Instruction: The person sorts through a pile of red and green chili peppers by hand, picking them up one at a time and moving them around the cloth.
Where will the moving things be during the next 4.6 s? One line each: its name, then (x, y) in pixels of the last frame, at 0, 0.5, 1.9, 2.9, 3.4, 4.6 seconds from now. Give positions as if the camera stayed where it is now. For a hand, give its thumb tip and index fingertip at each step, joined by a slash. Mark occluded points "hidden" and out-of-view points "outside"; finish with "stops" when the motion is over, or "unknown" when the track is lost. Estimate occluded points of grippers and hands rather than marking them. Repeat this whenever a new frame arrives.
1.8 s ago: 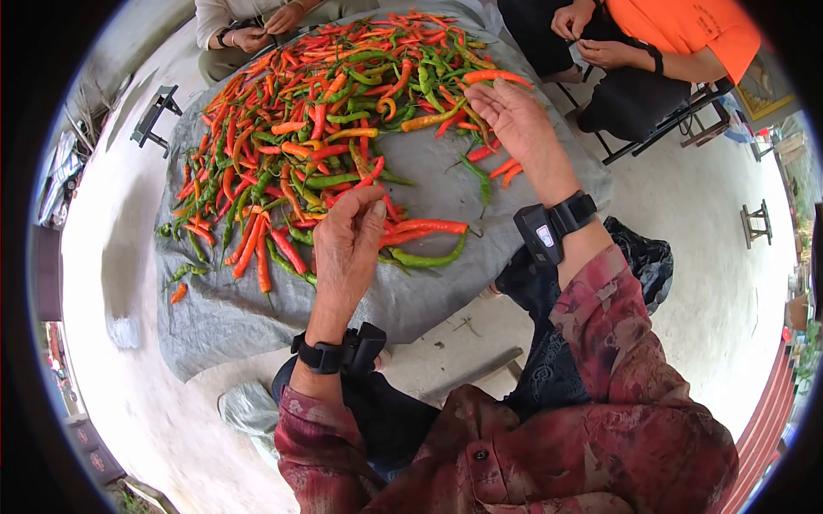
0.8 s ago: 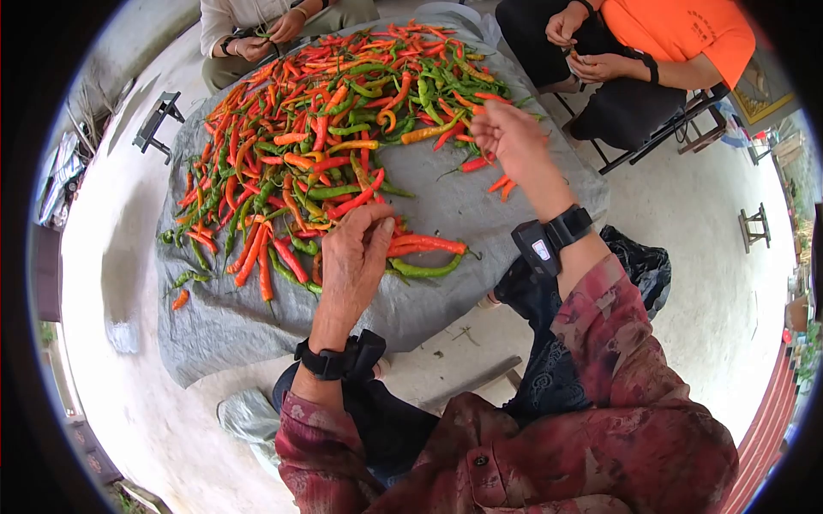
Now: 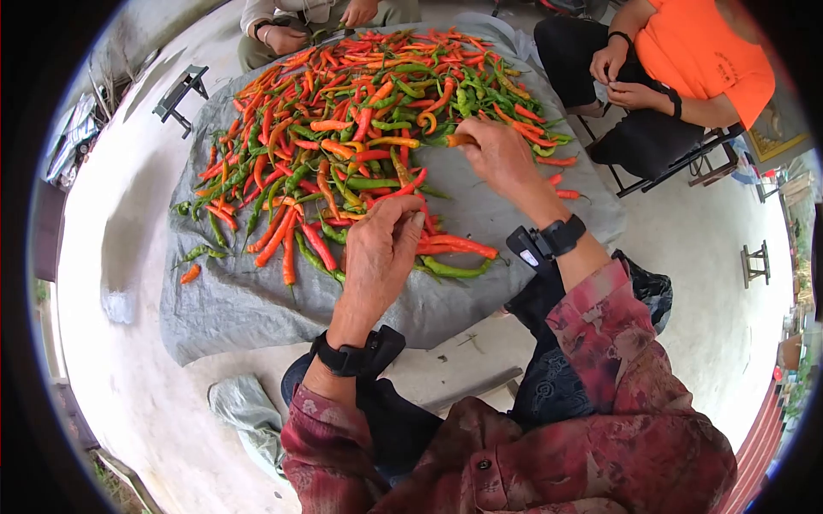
yellow-orange chili pepper: (459, 139) (500, 130) hidden hidden hidden hidden
bright red chili pepper: (401, 191) (401, 191) (435, 172) (490, 172) (450, 188) (489, 144)
slender red chili pepper: hidden (433, 210) (433, 210) (438, 193) (446, 151) hidden
thin orange chili pepper: hidden hidden (407, 236) (407, 236) hidden (424, 217)
left hand: (419, 219)/(417, 205) (422, 203)/(420, 196) (399, 202)/(395, 191) (403, 193)/(399, 185) (424, 215)/(414, 215) (419, 200)/(415, 198)
right hand: (465, 147)/(463, 135) (504, 115)/(495, 129) (475, 135)/(456, 140) (496, 122)/(482, 145) (432, 156)/(421, 174) (421, 185)/(412, 194)

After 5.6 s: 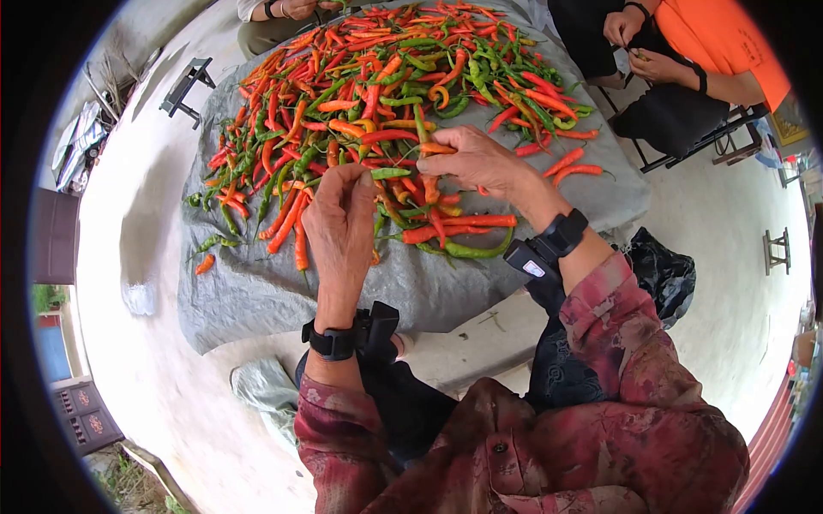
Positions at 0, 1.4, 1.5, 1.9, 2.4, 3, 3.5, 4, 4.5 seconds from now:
long orange-red chili pepper: (478, 221) (465, 217) (470, 209) (473, 173) (472, 128) (540, 83) (540, 83) (540, 83) hidden
thin orange chili pepper: (437, 148) (569, 136) stops
olive-yellow chili pepper: hidden hidden hidden hidden hidden hidden hidden (446, 173) (532, 94)
left hand: (364, 177)/(365, 176) (420, 179)/(413, 176) (418, 181)/(412, 178) (427, 186)/(423, 180) (483, 195)/(475, 190) (401, 203)/(423, 168) (376, 240)/(384, 235) (367, 236)/(370, 233) (412, 204)/(400, 196)
right hand: (421, 166)/(425, 171) (492, 211)/(491, 199) (496, 213)/(497, 199) (509, 195)/(506, 196) (490, 145)/(478, 146) (467, 147)/(463, 148) (456, 213)/(448, 202) (483, 174)/(484, 167) (555, 85)/(542, 87)

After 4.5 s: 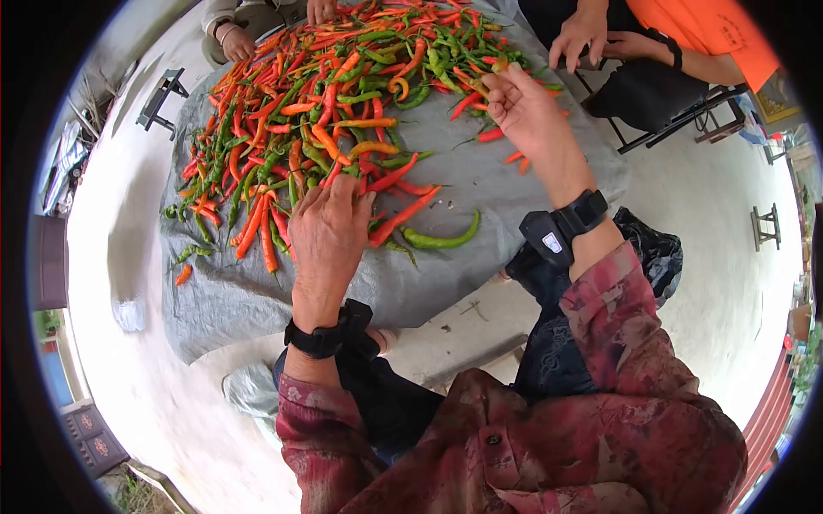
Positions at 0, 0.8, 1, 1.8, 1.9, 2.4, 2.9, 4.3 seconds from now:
green chili pepper: hidden hidden hidden (397, 167) (389, 157) (478, 61) hidden hidden
orange chili pepper with green tip: (365, 123) (365, 123) (365, 123) (365, 123) (365, 123) (365, 123) (365, 123) (384, 122)
curved orange chili pepper: (373, 148) (373, 148) (373, 148) (373, 148) (373, 148) (373, 148) (370, 149) (399, 107)
red chili pepper: hidden hidden hidden hidden hidden (390, 181) (390, 181) (381, 137)
left hand: (367, 199)/(354, 192) (353, 197)/(351, 182) (352, 210)/(351, 200) (365, 194)/(359, 179) (365, 195)/(359, 183) (355, 191)/(348, 188) (367, 206)/(360, 201) (378, 203)/(366, 194)
right hand: (512, 65)/(500, 69) (399, 168)/(399, 165) (403, 175)/(400, 170) (385, 166)/(385, 168) (386, 160)/(383, 162) (487, 64)/(469, 73) (388, 159)/(388, 144) (404, 169)/(417, 172)

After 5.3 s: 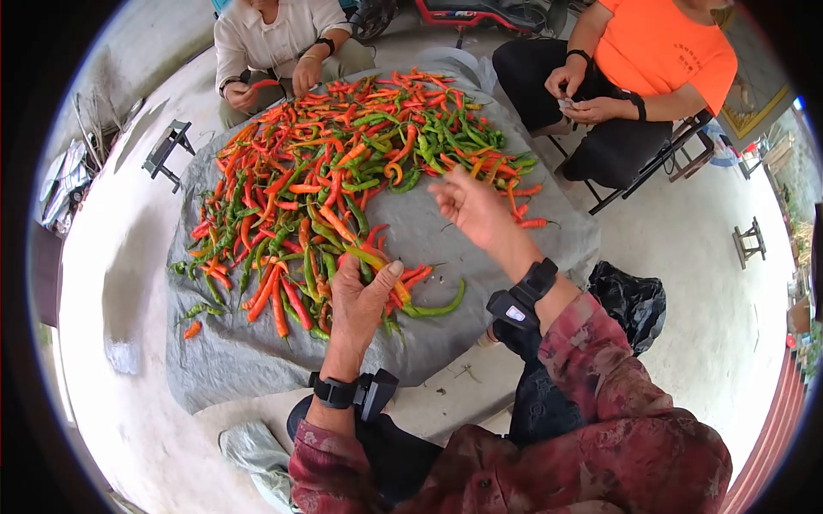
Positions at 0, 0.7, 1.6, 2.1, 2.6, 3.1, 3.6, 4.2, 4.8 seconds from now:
orange chili pepper with green tip: (382, 269) (402, 257) (448, 140) (448, 140) (448, 140) (448, 140) (448, 140) (448, 140) hidden
red chili pepper: hidden (389, 254) (421, 209) (454, 161) hidden hidden hidden hidden hidden
dark green chili pepper: hidden (378, 260) (373, 299) (373, 294) (440, 167) hidden hidden hidden hidden
green chili pepper: hidden hidden hidden hidden hidden hidden (359, 248) (398, 229) hidden
large yellow-green chili pepper: hidden hidden hidden hidden hidden hidden (373, 279) (337, 277) (301, 275)
left hand: (396, 263)/(386, 261) (399, 268)/(393, 264) (368, 248)/(382, 242) (353, 249)/(362, 242) (323, 255)/(317, 238) (343, 273)/(322, 248) (366, 265)/(349, 226) (332, 244)/(334, 234) (274, 250)/(288, 234)
right hand: (459, 164)/(443, 168) (396, 252)/(399, 250) (421, 190)/(416, 201) (367, 287)/(369, 275) (453, 159)/(443, 168) (361, 262)/(365, 245) (384, 248)/(381, 246) (405, 214)/(402, 219) (389, 234)/(390, 229)

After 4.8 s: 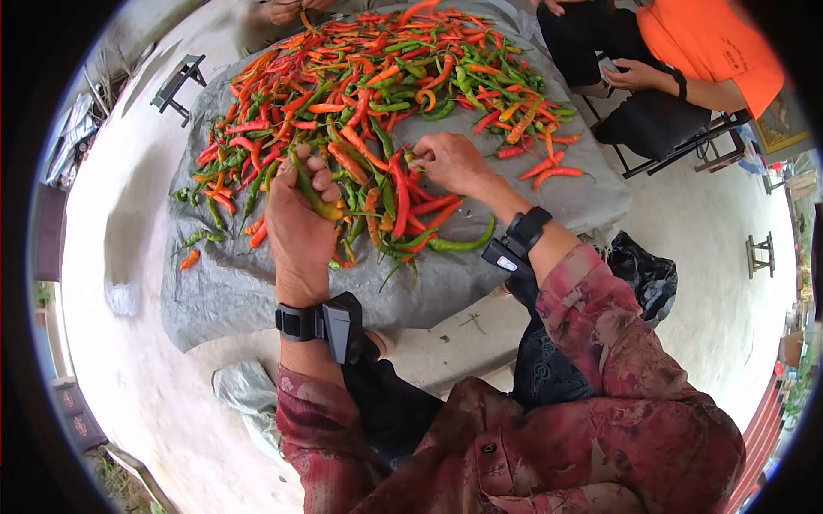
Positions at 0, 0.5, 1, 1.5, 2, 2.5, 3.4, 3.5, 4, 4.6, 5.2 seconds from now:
small light green chili pepper: (411, 159) (451, 124) (444, 127) stops
large yellow-green chili pepper: (315, 193) (345, 194) (370, 188) (403, 128) (476, 110) stops
curved red chili pepper: hidden hidden hidden hidden hidden hidden (401, 168) (401, 168) (401, 168) (435, 110) (496, 105)
curved red chili pepper: hidden hidden hidden hidden hidden hidden (426, 184) (426, 184) (422, 162) (417, 137) (448, 145)
left hand: (287, 162)/(306, 146) (320, 167)/(333, 150) (350, 156)/(365, 144) (339, 155)/(346, 139) (389, 192)/(387, 177) (377, 178)/(369, 163) (366, 153)/(358, 150) (355, 153)/(350, 152) (356, 176)/(350, 172) (434, 186)/(424, 177) (423, 174)/(417, 172)
right hand: (417, 160)/(418, 155) (448, 108)/(450, 122) (419, 152)/(418, 159) (412, 182)/(412, 179) (419, 173)/(420, 160) (408, 152)/(410, 136) (521, 116)/(517, 106) (469, 139)/(469, 131) (424, 185)/(433, 179) (442, 142)/(434, 146) (480, 121)/(473, 125)

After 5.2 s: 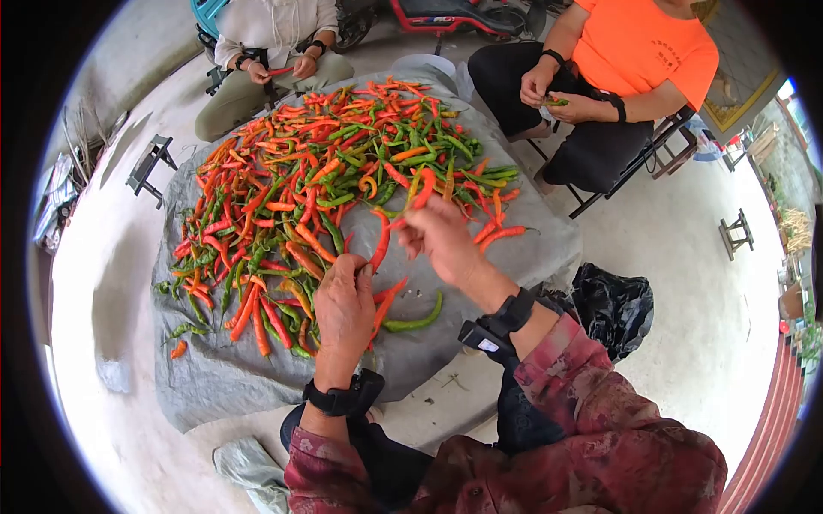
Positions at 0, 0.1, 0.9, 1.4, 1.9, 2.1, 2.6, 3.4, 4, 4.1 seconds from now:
curved red chili pepper: (426, 188) (449, 178) (445, 166) (445, 166) (445, 166) (445, 166) (445, 166) (445, 166) hidden hidden
handful of red chili peppers: (385, 306) (385, 306) (385, 306) (379, 318) (377, 314) (385, 295) (397, 255) (413, 196) (463, 157) (463, 157)
left hand: (365, 269)/(360, 268) (362, 270)/(358, 268) (335, 265)/(336, 259) (321, 273)/(320, 268) (366, 307)/(360, 286) (361, 304)/(357, 281) (345, 295)/(343, 284) (307, 272)/(282, 235) (386, 291)/(387, 277) (382, 287)/(384, 274)
right hand: (409, 211)/(404, 216) (422, 197)/(419, 201) (426, 186)/(419, 192) (396, 310)/(382, 304) (387, 294)/(383, 288) (395, 280)/(394, 273) (418, 237)/(405, 232) (410, 220)/(395, 230) (444, 165)/(430, 178) (407, 203)/(404, 215)

